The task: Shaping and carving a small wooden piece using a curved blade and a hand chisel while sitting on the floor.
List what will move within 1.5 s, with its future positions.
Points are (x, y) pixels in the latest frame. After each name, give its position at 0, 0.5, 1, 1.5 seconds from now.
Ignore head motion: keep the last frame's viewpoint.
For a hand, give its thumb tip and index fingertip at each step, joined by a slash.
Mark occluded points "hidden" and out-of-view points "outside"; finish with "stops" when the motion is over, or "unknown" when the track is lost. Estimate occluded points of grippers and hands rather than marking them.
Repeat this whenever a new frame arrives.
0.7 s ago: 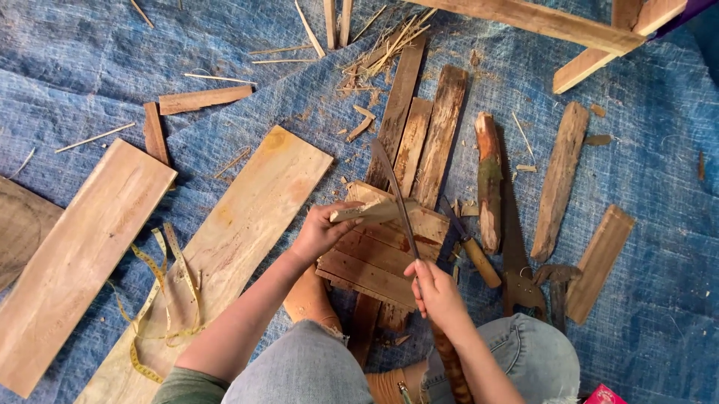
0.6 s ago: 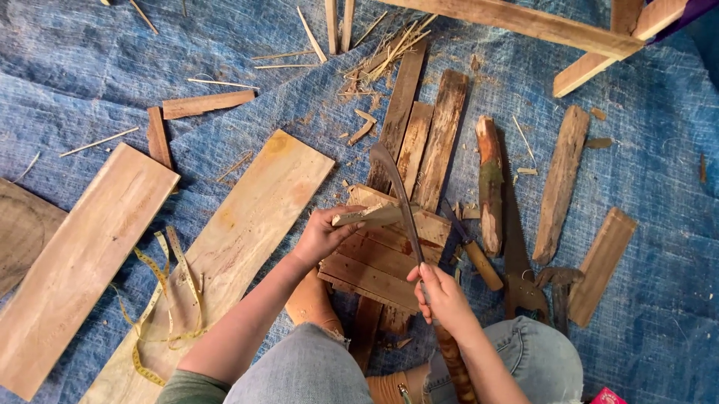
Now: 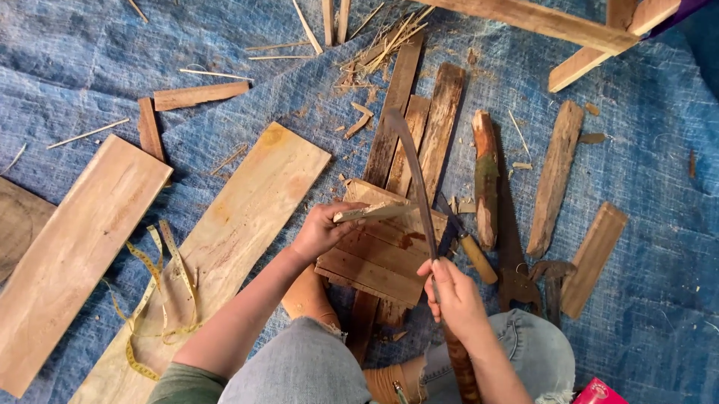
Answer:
curved blade with long wooden handle: (435, 260) (430, 262) (422, 268) (426, 268)
right hand: (437, 264)/(420, 276) (428, 268)/(414, 277) (422, 265)/(409, 281) (427, 263)/(417, 279)

